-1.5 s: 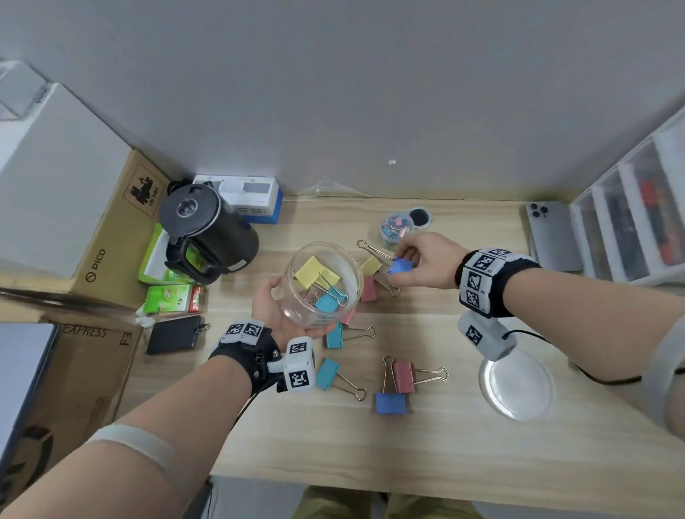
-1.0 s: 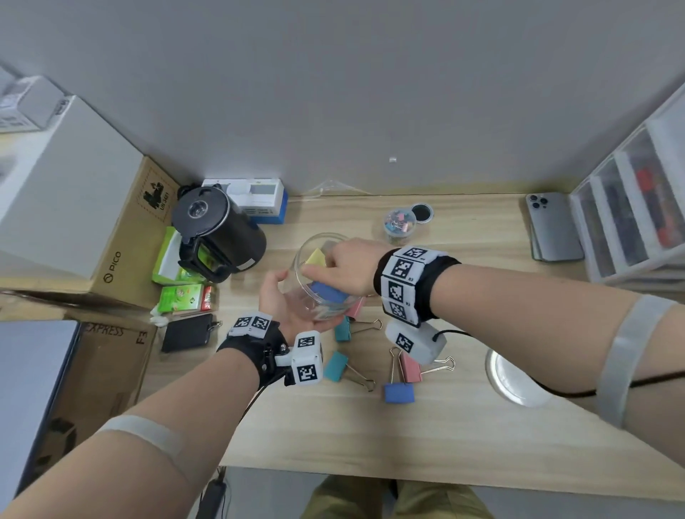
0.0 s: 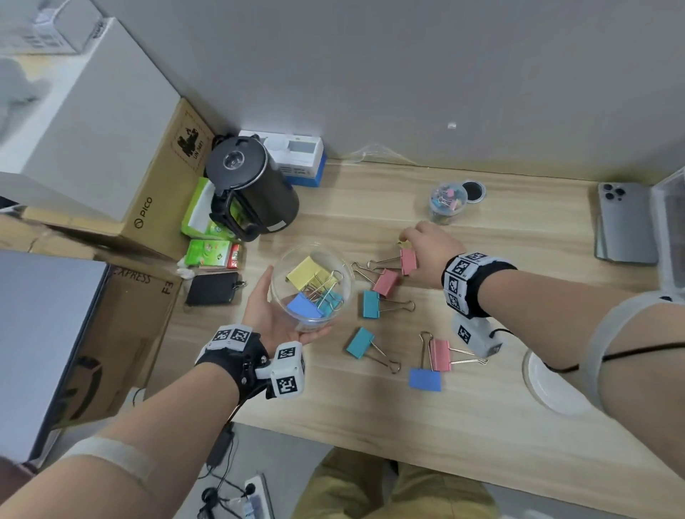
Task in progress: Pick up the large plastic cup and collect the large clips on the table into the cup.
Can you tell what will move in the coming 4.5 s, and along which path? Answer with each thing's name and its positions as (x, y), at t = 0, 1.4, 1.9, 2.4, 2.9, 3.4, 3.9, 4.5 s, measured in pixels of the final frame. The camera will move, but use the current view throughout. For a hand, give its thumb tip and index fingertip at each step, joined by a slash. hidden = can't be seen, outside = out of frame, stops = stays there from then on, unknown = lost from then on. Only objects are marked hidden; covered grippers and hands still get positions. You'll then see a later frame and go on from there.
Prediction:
large clear plastic cup: (311, 285) (312, 281) (313, 274) (325, 266) (330, 271) stops
large blue binder clip: (304, 307) (302, 301) (306, 290) (324, 288) (330, 290) (341, 294) (339, 294) (333, 303)
large pink binder clip: (385, 282) hidden (362, 259) (346, 267) (330, 276) (315, 283) stops
left hand: (278, 265)/(324, 288) (280, 262)/(321, 285) (279, 256)/(317, 276) (300, 247)/(334, 265) (306, 252)/(342, 270) (305, 253)/(340, 274) (301, 256)/(338, 276) (310, 256)/(346, 271)
right hand: (402, 271)/(403, 239) (382, 306)/(392, 284) (354, 230)/(370, 217) (322, 264)/(332, 270) (333, 272)/(329, 271) (330, 271)/(336, 274) (354, 276)/(334, 263) (334, 285)/(329, 271)

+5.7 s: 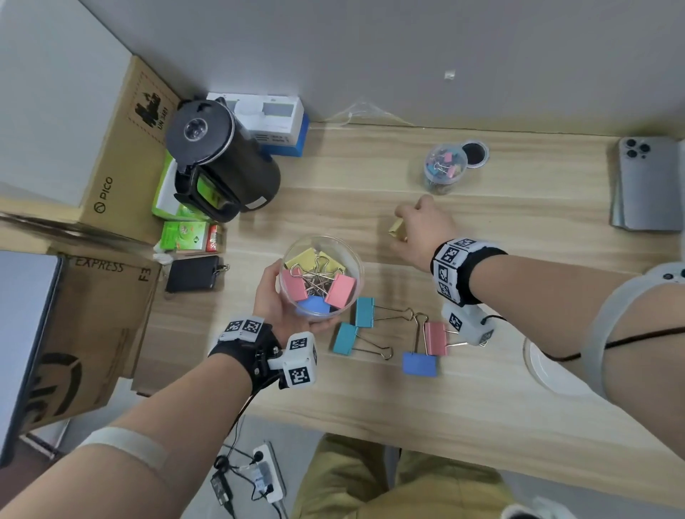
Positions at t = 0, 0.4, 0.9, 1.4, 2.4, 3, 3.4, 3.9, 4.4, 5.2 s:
large clear plastic cup: (320, 277) (310, 278) (297, 285) (299, 289) (316, 259) (306, 266) (309, 266) (314, 261) (332, 268) (334, 271)
large blue binder clip: (312, 305) (302, 308) (290, 315) (291, 319) (322, 288) (310, 294) (312, 296) (308, 294) (325, 300) (327, 304)
large pink binder clip: (340, 290) (331, 292) (319, 300) (318, 304) hidden hidden hidden (337, 276) (353, 284) (356, 288)
large pink binder clip: (293, 285) (282, 286) (269, 293) (272, 297) (296, 267) (287, 270) (279, 270) (281, 268) (297, 272) (301, 276)
large yellow binder clip: (398, 228) hidden hidden hidden hidden (296, 273) (277, 272) (296, 274) (315, 279) (318, 284)
large teal binder clip: (365, 312) (365, 312) (378, 309) (370, 312) (304, 238) (304, 247) (304, 254) (317, 243) (335, 249) (338, 254)
left hand: (293, 261)/(330, 275) (281, 264)/(319, 277) (265, 270)/(308, 283) (264, 275)/(305, 288) (289, 245)/(327, 256) (285, 246)/(324, 257) (287, 241)/(334, 258) (278, 246)/(329, 265) (301, 251)/(349, 271) (302, 254)/(349, 274)
right hand: (393, 241)/(400, 217) (367, 331)/(369, 294) (384, 312)/(385, 278) (376, 331)/(380, 300) (297, 249)/(317, 244) (314, 288)/(283, 251) (292, 292)/(276, 242) (426, 299)/(419, 265) (446, 354)/(443, 318) (431, 371)/(402, 323)

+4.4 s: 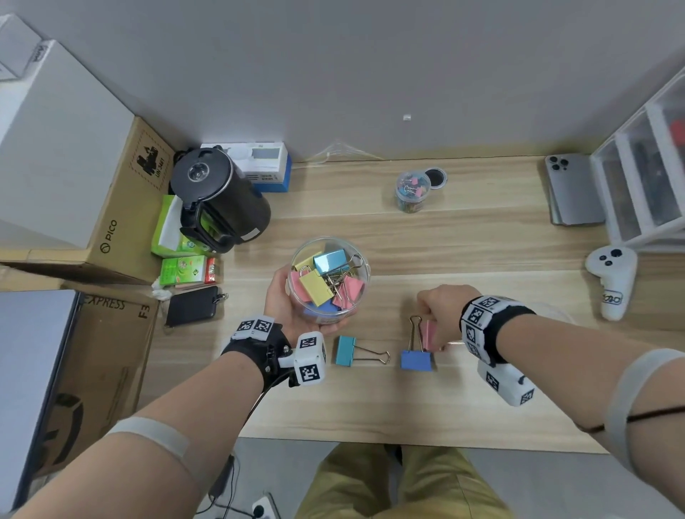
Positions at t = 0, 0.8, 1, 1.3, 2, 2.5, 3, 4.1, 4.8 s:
large clear plastic cup: (329, 279) (331, 283) (329, 284) (325, 286) (324, 285) (327, 285) (327, 279) (290, 307) (287, 300)
large pink binder clip: (299, 286) (302, 290) (299, 293) (296, 295) (300, 288) (297, 288) (296, 284) (260, 316) (256, 309)
large yellow binder clip: (317, 287) (319, 291) (316, 294) (313, 296) (314, 286) (315, 286) (313, 283) (276, 315) (273, 309)
large teal binder clip: (345, 351) (345, 351) (345, 351) (345, 351) (345, 351) (345, 351) (345, 351) (345, 351) (356, 272)
large pink binder clip: (429, 334) hidden hidden hidden (345, 289) (330, 262) (325, 216) (298, 296) (288, 286)
large blue binder clip: (416, 361) (410, 355) (411, 356) (402, 315) (341, 302) (349, 300) (347, 288) (310, 321) (307, 313)
left hand: (301, 265)/(344, 281) (302, 269)/(343, 285) (300, 270)/(340, 288) (299, 273)/(340, 288) (319, 274)/(336, 283) (309, 265)/(344, 286) (301, 261)/(345, 279) (261, 295)/(306, 306) (258, 289)/(299, 297)
right hand: (438, 346)/(430, 316) (427, 362)/(395, 325) (429, 367)/(400, 345) (399, 333)/(398, 301) (357, 317)/(320, 303) (334, 284)/(318, 256) (296, 219)/(332, 221) (350, 334)/(351, 306) (350, 290)/(356, 258)

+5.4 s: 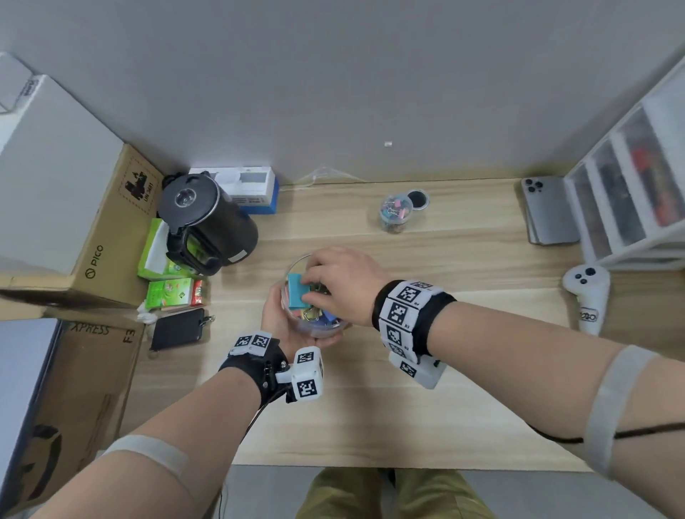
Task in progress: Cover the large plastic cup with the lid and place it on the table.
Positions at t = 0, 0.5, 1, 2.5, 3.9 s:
large clear plastic cup: (316, 296) (348, 292) (367, 298) (370, 304) (445, 205)
round clear plastic lid: (520, 367) (520, 367) (535, 366) (385, 297) hidden
large teal binder clip: (298, 290) (327, 288) (349, 293) (371, 284) (446, 189)
large pink binder clip: (328, 286) (360, 270) (381, 277) hidden hidden
large blue binder clip: (331, 321) (362, 309) (382, 315) (386, 314) hidden
left hand: (300, 275)/(334, 288) (324, 273)/(359, 288) (348, 278)/(378, 294) (353, 279)/(379, 303) (359, 256)/(366, 273)
right hand: (303, 297)/(302, 284) (385, 250)/(383, 241) (500, 353)/(515, 334) (399, 344)/(363, 260) (438, 233)/(452, 178)

